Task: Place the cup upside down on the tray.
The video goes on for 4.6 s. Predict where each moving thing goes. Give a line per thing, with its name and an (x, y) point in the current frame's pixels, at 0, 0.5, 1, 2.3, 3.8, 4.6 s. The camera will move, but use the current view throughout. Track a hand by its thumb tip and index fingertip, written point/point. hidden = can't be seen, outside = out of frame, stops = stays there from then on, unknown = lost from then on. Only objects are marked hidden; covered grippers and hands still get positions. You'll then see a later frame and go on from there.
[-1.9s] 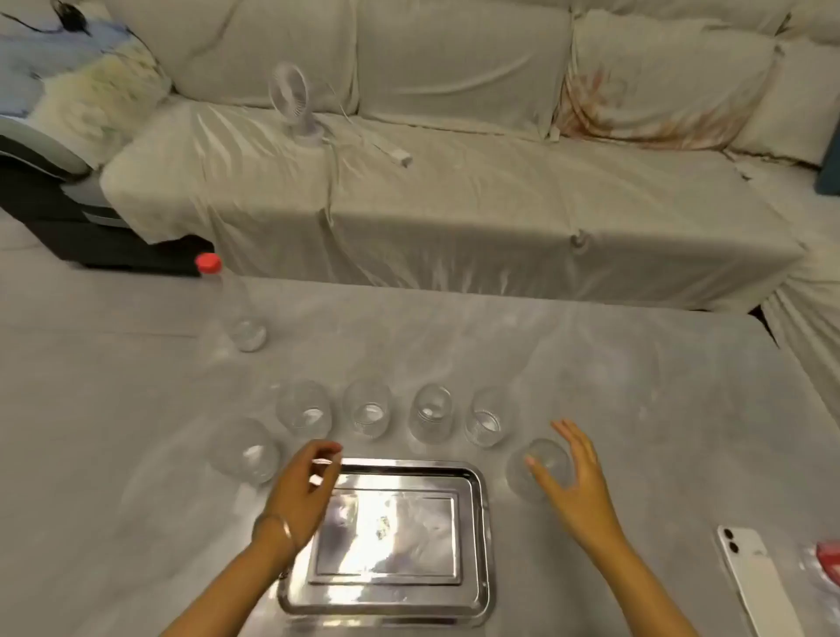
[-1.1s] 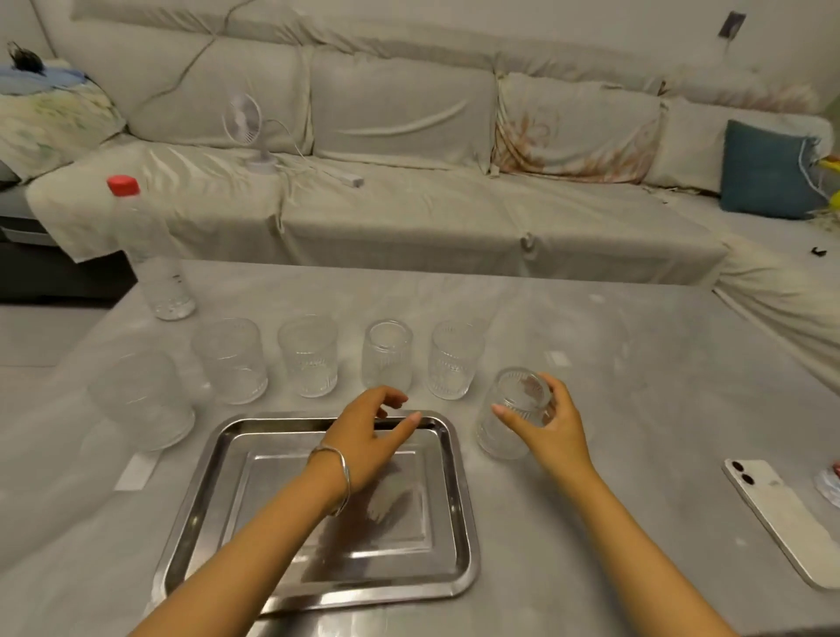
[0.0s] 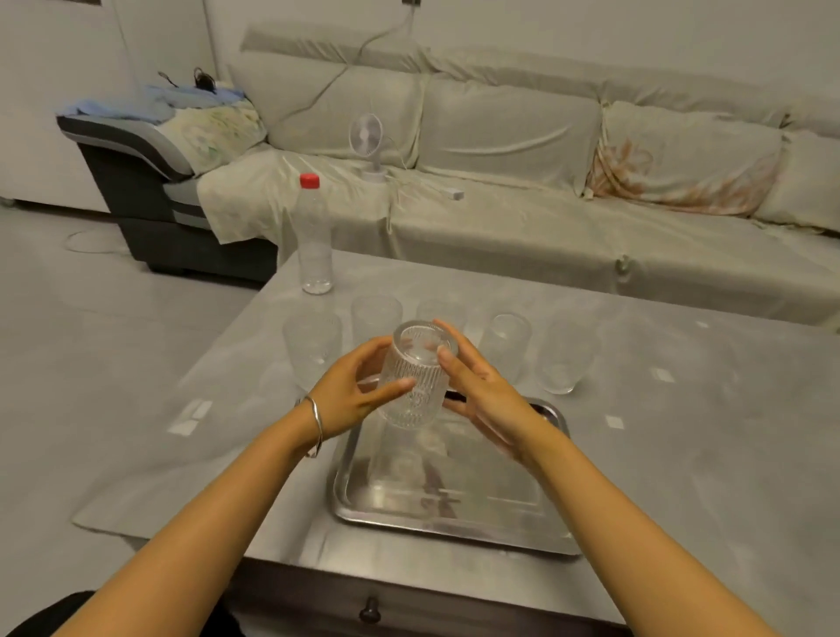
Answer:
ribbed clear glass cup: (416, 374) (395, 380) (399, 391) (397, 400) stops
ribbed clear glass cup: (314, 348) (314, 348) (314, 348) (312, 346) (489, 342) (462, 404)
left hand: (414, 381)/(413, 341) (391, 388)/(391, 351) (394, 397)/(394, 360) (319, 339)/(300, 304) (433, 334)/(432, 306) (415, 382)/(399, 342)
right hand: (433, 351)/(427, 318) (402, 364)/(401, 334) (406, 375)/(405, 345) (351, 332)/(349, 326) (492, 346)/(494, 309) (446, 412)/(466, 368)

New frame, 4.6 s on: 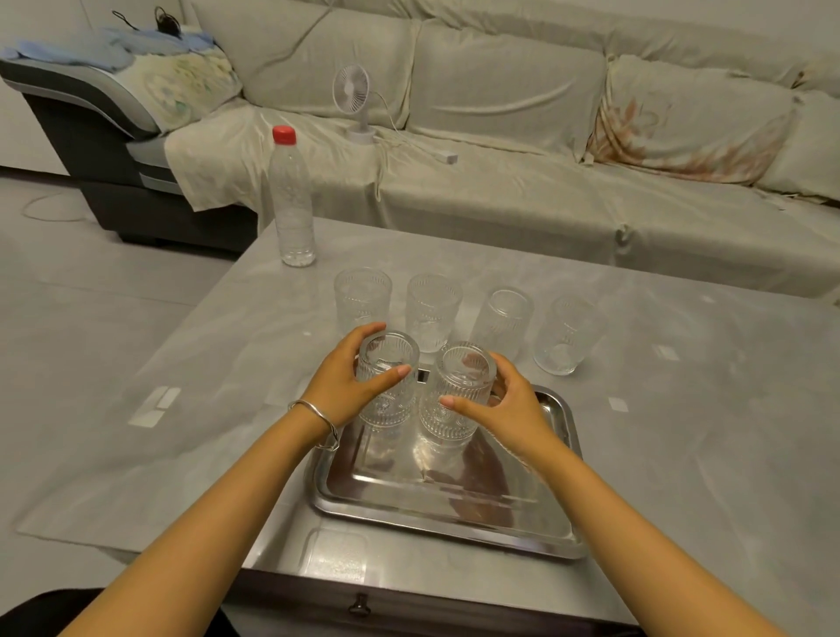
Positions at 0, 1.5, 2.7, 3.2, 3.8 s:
ribbed clear glass cup: (500, 326) (500, 326) (540, 360) (525, 402) (518, 402)
left hand: (406, 368)/(388, 323) (451, 290)/(427, 253) (465, 395)/(456, 337) (467, 393)/(449, 338) (466, 393)/(449, 336)
right hand: (441, 402)/(463, 351) (493, 303)/(518, 272) (533, 357)/(557, 310) (516, 397)/(539, 350) (506, 398)/(531, 347)

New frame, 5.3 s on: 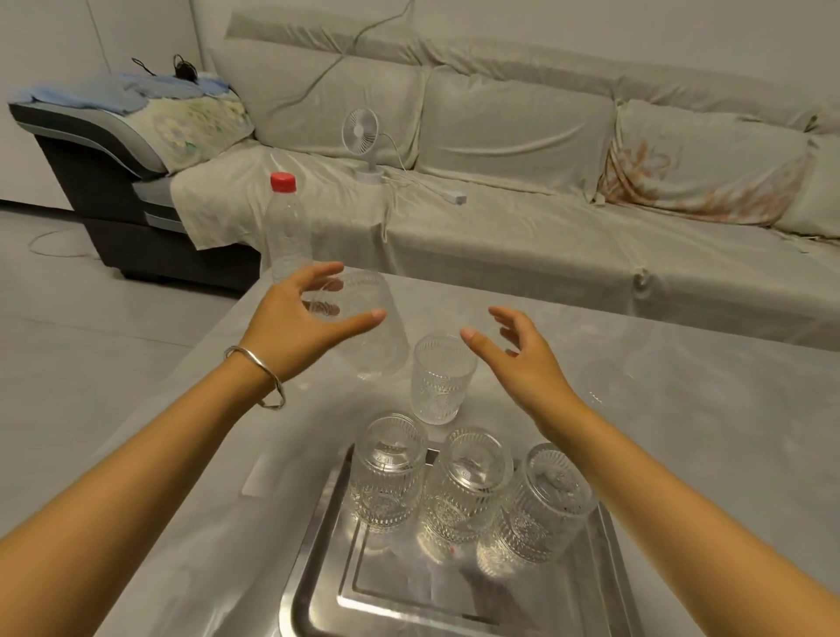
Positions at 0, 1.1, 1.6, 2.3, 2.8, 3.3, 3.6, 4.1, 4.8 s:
ribbed clear glass cup: (360, 322) (379, 537) (370, 567) (367, 564) stops
ribbed clear glass cup: (441, 378) (441, 378) (441, 378) (441, 378) (441, 378) (441, 378) (443, 378) (494, 302) (518, 506)
left hand: (377, 314)/(345, 261) (336, 524)/(371, 476) (336, 557)/(355, 505) (332, 552)/(348, 512) (345, 368)/(350, 356) (457, 365)/(432, 323) (462, 380)/(440, 325) (470, 286)/(446, 255) (406, 478)/(409, 412)
right hand: (462, 329)/(487, 304) (371, 577)/(407, 464) (357, 610)/(390, 505) (384, 542)/(380, 505) (482, 388)/(475, 366) (480, 360)/(469, 360) (482, 361)/(467, 361) (534, 323)/(496, 323) (609, 540)/(553, 428)

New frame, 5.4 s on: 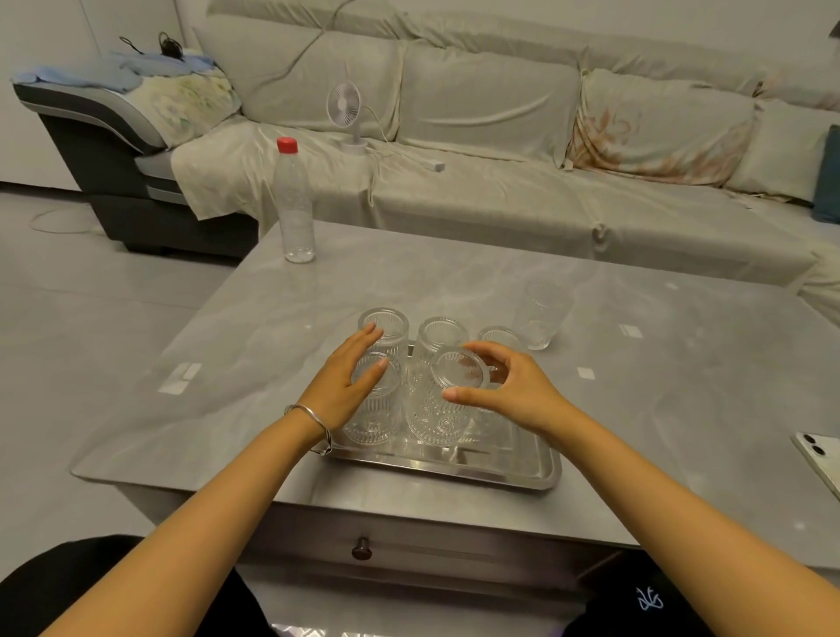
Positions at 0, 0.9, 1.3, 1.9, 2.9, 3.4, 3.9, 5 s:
ribbed clear glass cup: (445, 395) (435, 406) stops
ribbed clear glass cup: (541, 315) (541, 315) (541, 315) (541, 315) (564, 251) (550, 271) (538, 361) (497, 417)
left hand: (385, 360)/(383, 325) (385, 361)/(383, 327) (385, 355)/(383, 326) (494, 275)/(485, 257) (574, 221)/(551, 201) (533, 274)/(513, 224) (452, 372)/(446, 331) (450, 377)/(445, 332)
right hand: (442, 393)/(456, 345) (423, 400)/(437, 353) (425, 398)/(439, 351) (577, 288)/(578, 280) (603, 269)/(576, 270) (603, 254)/(564, 259) (574, 350)/(568, 310) (485, 413)/(502, 360)

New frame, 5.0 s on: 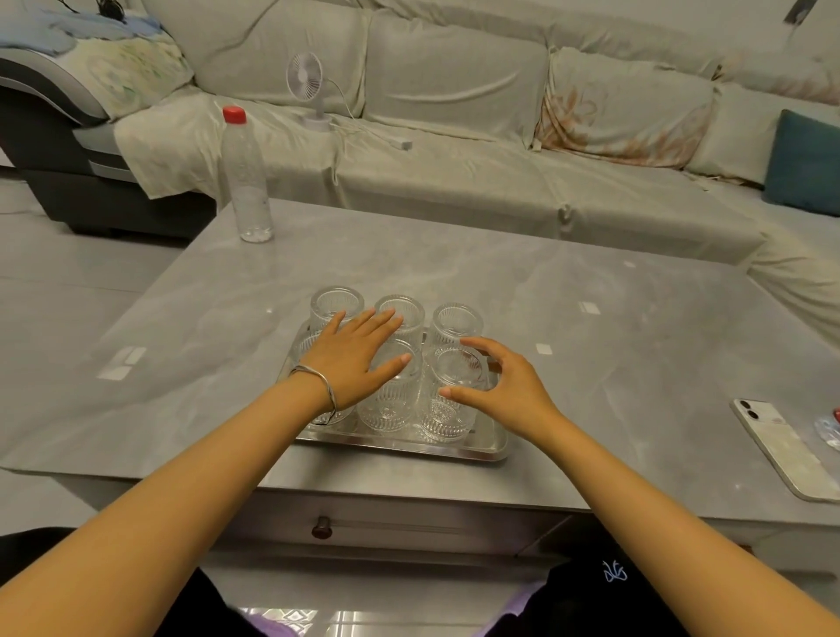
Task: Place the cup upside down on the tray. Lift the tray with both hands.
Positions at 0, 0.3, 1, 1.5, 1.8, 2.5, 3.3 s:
left hand: (404, 354)/(400, 309) (376, 316)/(363, 273) (334, 416)/(320, 313) (345, 414)/(324, 314) stops
right hand: (438, 389)/(457, 336) (443, 396)/(471, 330) (430, 425)/(479, 328) (433, 425)/(484, 331) stops

